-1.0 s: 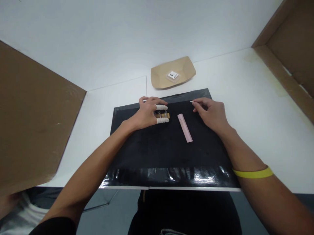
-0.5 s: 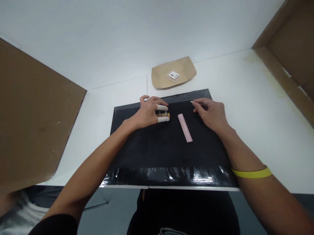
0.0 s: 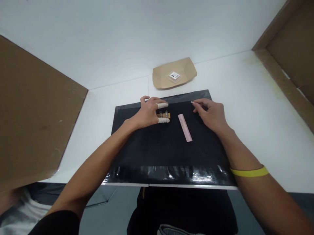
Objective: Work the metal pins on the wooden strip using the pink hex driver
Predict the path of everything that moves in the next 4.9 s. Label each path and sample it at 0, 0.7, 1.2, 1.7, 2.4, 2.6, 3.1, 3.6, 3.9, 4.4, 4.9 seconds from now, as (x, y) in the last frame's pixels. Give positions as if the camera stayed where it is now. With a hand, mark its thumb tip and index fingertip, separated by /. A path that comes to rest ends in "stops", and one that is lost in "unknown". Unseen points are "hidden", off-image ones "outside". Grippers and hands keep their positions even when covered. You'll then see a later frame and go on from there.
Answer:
thin white-tipped stick tool: (193, 102) (197, 102) (204, 100) (205, 101) (204, 100) (205, 100) (202, 101) (198, 104) stops
left hand: (169, 121)/(169, 110) (144, 127)/(137, 113) (150, 122)/(148, 116) (150, 123)/(147, 119) (149, 119)/(149, 116) (150, 119)/(149, 115) (150, 119)/(148, 110) (149, 120)/(148, 111) (149, 120)/(149, 114) (147, 125)/(148, 119) (148, 126)/(148, 114)
right hand: (194, 104)/(192, 104) (197, 103)/(196, 101) (203, 100)/(204, 99) (205, 102)/(205, 100) (205, 103)/(206, 100) (205, 102)/(206, 100) (202, 104)/(202, 102) (197, 106)/(198, 104) stops

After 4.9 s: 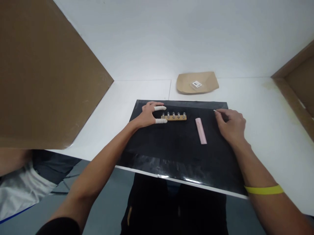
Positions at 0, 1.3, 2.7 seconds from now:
metal pin with clear tip: (168, 116) (169, 116) (167, 140)
thin white-tipped stick tool: (215, 111) (215, 111) (160, 170)
left hand: (165, 122)/(167, 111) (166, 117)/(167, 116) (164, 141)/(167, 141)
right hand: (217, 113)/(214, 111) (216, 113)/(214, 112) (173, 166)/(167, 167)

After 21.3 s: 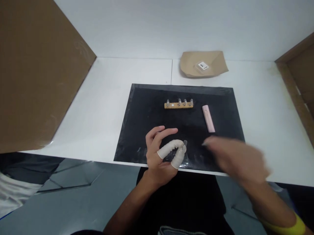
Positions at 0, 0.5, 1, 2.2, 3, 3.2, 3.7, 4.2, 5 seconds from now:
metal pin with clear tip: (185, 144) (191, 135) (189, 128) (175, 102) (175, 103) (174, 103) stops
thin white-tipped stick tool: (204, 144) (246, 118) hidden (207, 122) (198, 125) stops
left hand: (179, 143)/(181, 144) (186, 136)/(189, 137) (185, 130)/(187, 131) (171, 105)/(172, 105) (172, 105)/(172, 104) (172, 104)/(171, 102) (172, 106)/(169, 96) (169, 111)/(168, 98) (168, 110)/(164, 87)
right hand: (208, 141)/(213, 135) (216, 141)/(218, 132) unknown

